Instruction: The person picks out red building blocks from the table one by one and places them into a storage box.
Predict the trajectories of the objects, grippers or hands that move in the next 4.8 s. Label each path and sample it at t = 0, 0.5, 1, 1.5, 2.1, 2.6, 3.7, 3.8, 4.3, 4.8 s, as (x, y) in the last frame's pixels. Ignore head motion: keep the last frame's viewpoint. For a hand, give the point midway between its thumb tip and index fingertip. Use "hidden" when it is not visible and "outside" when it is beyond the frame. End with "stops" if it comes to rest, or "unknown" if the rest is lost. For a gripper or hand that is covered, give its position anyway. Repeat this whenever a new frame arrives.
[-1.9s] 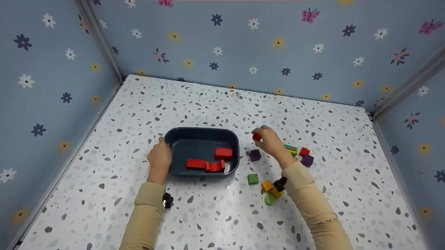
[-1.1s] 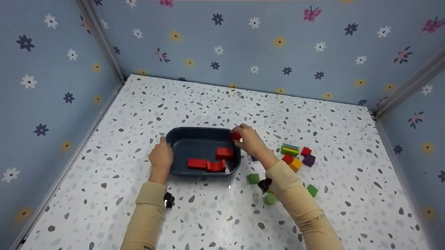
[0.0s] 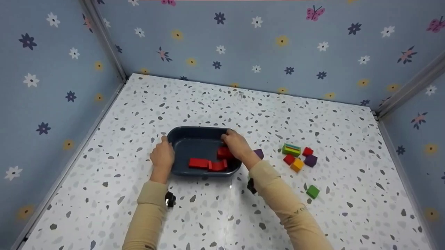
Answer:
right hand: (220, 137) (219, 140) (219, 143) (220, 144) (221, 140) (224, 140) (261, 148) (264, 148) (279, 151) (284, 153)

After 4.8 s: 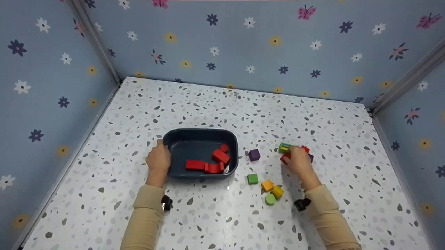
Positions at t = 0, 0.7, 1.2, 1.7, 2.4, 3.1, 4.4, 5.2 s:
red cube block: (285, 158) (285, 157) (284, 158) (283, 157) (278, 152) (265, 148) (227, 144) (209, 148)
right hand: (280, 153) (280, 156) (278, 154) (277, 154) (270, 151) (257, 147) (219, 142) (202, 145)

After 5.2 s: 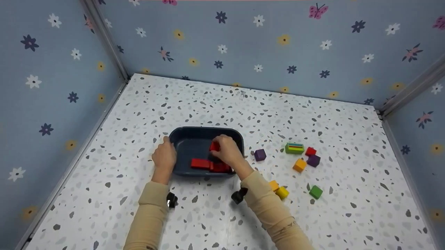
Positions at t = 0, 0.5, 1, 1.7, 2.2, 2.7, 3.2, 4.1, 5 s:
right hand: (208, 143) (203, 147) (205, 150) (206, 151) (204, 146) (213, 140) (229, 140) (266, 142) (301, 146)

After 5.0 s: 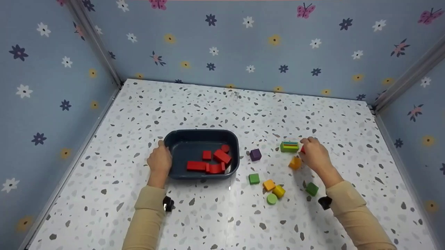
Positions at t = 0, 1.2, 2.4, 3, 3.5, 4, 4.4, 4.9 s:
red cube block: (303, 149) (304, 149) (304, 147) (306, 146) (302, 144) (290, 140) (278, 138) (259, 135)
right hand: (295, 144) (298, 144) (297, 146) (298, 142) (295, 140) (281, 136) (269, 133) (251, 131)

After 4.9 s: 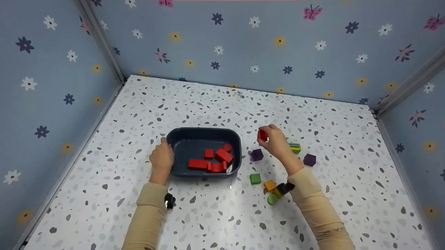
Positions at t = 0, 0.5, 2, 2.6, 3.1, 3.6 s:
red cube block: (262, 135) (244, 134) (217, 141) (216, 143) stops
right hand: (254, 131) (235, 130) (211, 138) (210, 141) stops

